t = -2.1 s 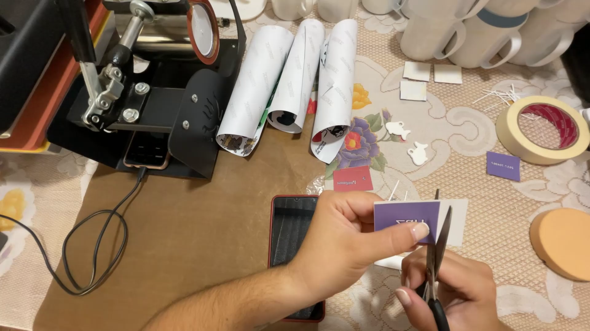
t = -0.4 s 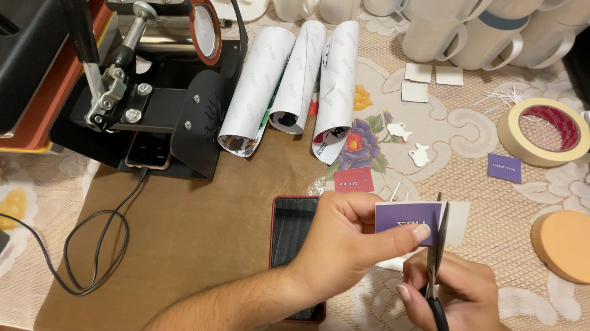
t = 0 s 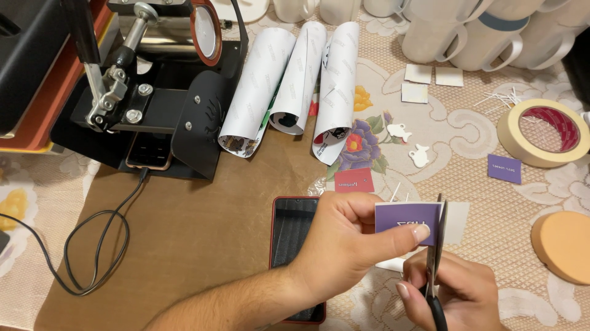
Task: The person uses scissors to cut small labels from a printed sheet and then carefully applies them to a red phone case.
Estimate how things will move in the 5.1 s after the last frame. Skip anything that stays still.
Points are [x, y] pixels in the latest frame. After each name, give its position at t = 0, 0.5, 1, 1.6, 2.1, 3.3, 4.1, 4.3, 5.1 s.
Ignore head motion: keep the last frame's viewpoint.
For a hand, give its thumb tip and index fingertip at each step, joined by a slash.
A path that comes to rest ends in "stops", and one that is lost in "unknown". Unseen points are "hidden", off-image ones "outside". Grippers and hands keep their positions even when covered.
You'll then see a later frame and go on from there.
black-handled scissors: [432, 274] [431, 274] [451, 276] [478, 257] [463, 258] [438, 272] stops
purple label with large lettering: [407, 223] [406, 223] [404, 217] [412, 242] [420, 223] stops
white paper offcut: [457, 223] [456, 222] [415, 280] stops
left hand: [426, 235]/[412, 248] [424, 234]/[410, 244] [421, 230]/[417, 229] [406, 251]/[393, 255] [424, 229]/[408, 237] [426, 233]/[404, 241] [425, 234]/[393, 242] stops
right hand: [399, 282]/[418, 293] [399, 281]/[416, 291] [409, 283]/[431, 294] [426, 255]/[450, 259] [419, 282]/[434, 270] [400, 285]/[419, 285] [400, 284]/[421, 288] [399, 283]/[421, 287] [398, 279]/[421, 290]

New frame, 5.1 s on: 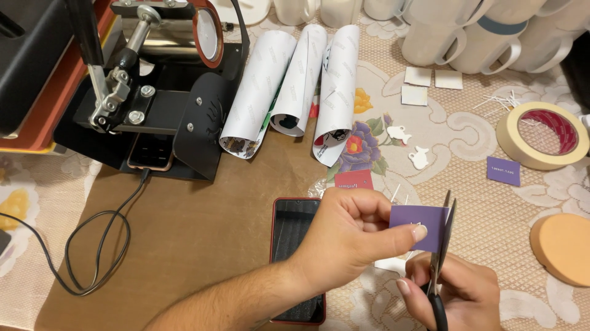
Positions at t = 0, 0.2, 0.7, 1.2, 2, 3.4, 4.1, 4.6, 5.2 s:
black-handled scissors: [435, 270] [436, 269] [436, 268] [496, 214] [494, 278] stops
purple label with large lettering: [418, 227] [418, 227] [417, 227] [363, 228] [300, 225] [321, 219] [331, 232] [359, 150] hidden
purple label with small text: [503, 171] [503, 171] [503, 171] [503, 171] [503, 171] [394, 208] [333, 231] [368, 146] [368, 146]
left hand: [423, 231]/[393, 241] [422, 233]/[399, 238] [423, 231]/[400, 239] [379, 231]/[379, 228] [300, 231]/[298, 225] [308, 229]/[311, 234] [317, 246]/[321, 238] unknown
right hand: [398, 281]/[420, 291] [398, 280]/[422, 290] [398, 277]/[418, 289] [453, 244]/[470, 215] [512, 206]/[501, 173] [412, 213]/[404, 205] [338, 226]/[339, 226] [384, 140]/[381, 123] [412, 224]/[406, 227]

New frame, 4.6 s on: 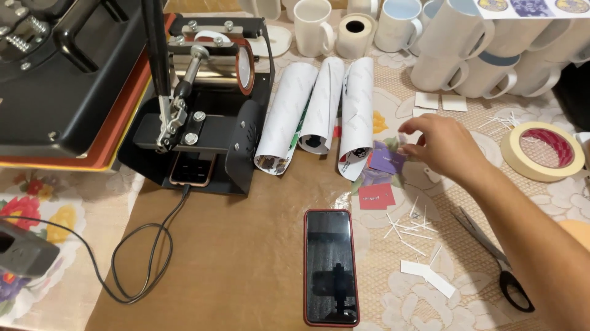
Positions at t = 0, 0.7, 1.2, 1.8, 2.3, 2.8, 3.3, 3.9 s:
white paper offcut: [440, 283] [440, 283] [440, 283] [444, 289] [447, 294] [449, 290] [580, 110] [526, 110]
bunch of thin white paper trimmings: [408, 228] [408, 228] [416, 239] [415, 249] [414, 274] [419, 271] [562, 95] [520, 120]
right hand: [405, 154]/[401, 139] [435, 229]/[429, 232] [427, 237]/[420, 228] [415, 296]/[410, 238] [420, 283]/[427, 277] [426, 278]/[435, 275] [564, 101]/[570, 95] [523, 131]/[513, 128]

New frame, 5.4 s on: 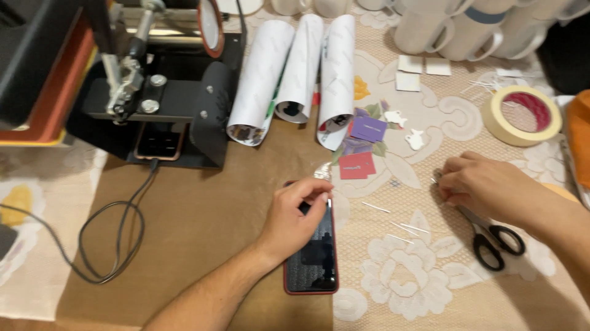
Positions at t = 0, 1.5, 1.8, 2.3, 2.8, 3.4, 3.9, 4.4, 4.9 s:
white fish-shaped tag: [395, 118] [395, 118] [395, 118] [395, 118] [395, 118] [395, 118] [395, 118] [395, 114] [369, 189]
left hand: [324, 197]/[332, 190] [337, 201]/[310, 172] [334, 198]/[312, 171] [334, 199]/[313, 172] [332, 196]/[316, 170] [323, 190]/[315, 171] [323, 192]/[318, 177] [323, 195]/[320, 179] [351, 219]/[348, 204]
right hand: [446, 202]/[449, 203] [417, 231]/[419, 230] [403, 254]/[425, 223] [410, 238]/[418, 246] [519, 74]/[532, 80] [501, 69]/[517, 72] [408, 142]/[416, 123] [393, 122]/[397, 108] [381, 191]/[373, 187]

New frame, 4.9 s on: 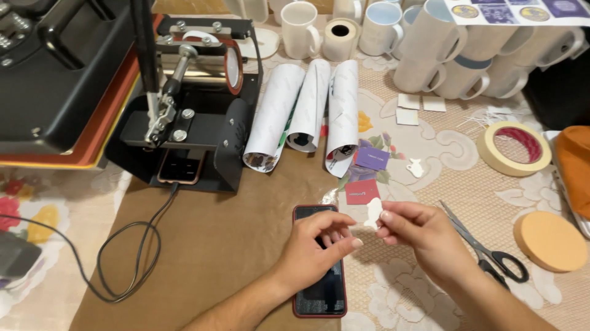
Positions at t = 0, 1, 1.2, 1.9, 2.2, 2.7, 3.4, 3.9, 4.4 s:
white fish-shaped tag: [373, 213] [358, 237] [363, 237] [379, 233] stops
roll of masking tape: [514, 149] [514, 149] [514, 149] [514, 149] [514, 149] [518, 145] [538, 127] [440, 190] [437, 189]
left hand: [357, 241]/[354, 227] [360, 250]/[346, 221] [358, 242]/[350, 229] [361, 257]/[362, 237] [369, 283]/[368, 236] [370, 280]/[371, 236] [365, 255]/[364, 229] [380, 211]/[379, 198] [381, 195]/[380, 183]
right hand: [384, 215]/[377, 212] [369, 240]/[363, 243] [368, 236]/[367, 244] [412, 223]/[399, 206] [379, 264]/[369, 232] [491, 169]/[495, 166] [576, 134]/[562, 133] [463, 218]/[454, 184] [454, 227]/[448, 187]

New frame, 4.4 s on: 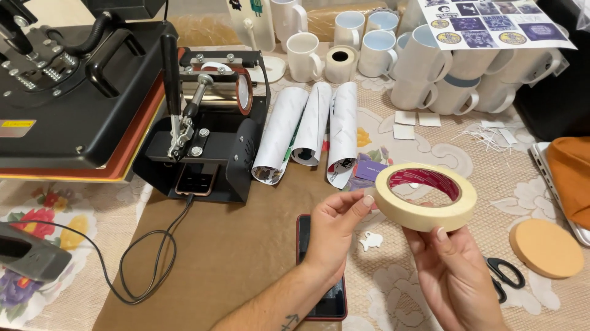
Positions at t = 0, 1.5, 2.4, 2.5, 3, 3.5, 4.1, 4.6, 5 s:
black-handled scissors: [498, 273] [498, 273] [498, 273] [498, 273] [498, 273] [473, 257] [508, 241] [531, 245] [529, 234]
roll of masking tape: [425, 197] [394, 221] [393, 224] [392, 228] [395, 257] [390, 266] [389, 261] [409, 265] [412, 259]
left hand: [371, 201]/[370, 191] [375, 191]/[376, 189] [377, 184]/[378, 185] [383, 177]/[382, 179] [436, 208]/[422, 205] [447, 210]/[436, 210] [453, 195]/[441, 196] [467, 197]/[450, 197] [465, 196]/[448, 197]
right hand: [435, 228]/[431, 194] [393, 272]/[392, 256] [375, 264]/[384, 256] [375, 265]/[382, 262] [407, 266]/[408, 241] [490, 280]/[471, 248] [505, 275]/[501, 232] [527, 291]/[515, 243] [530, 279]/[511, 230]

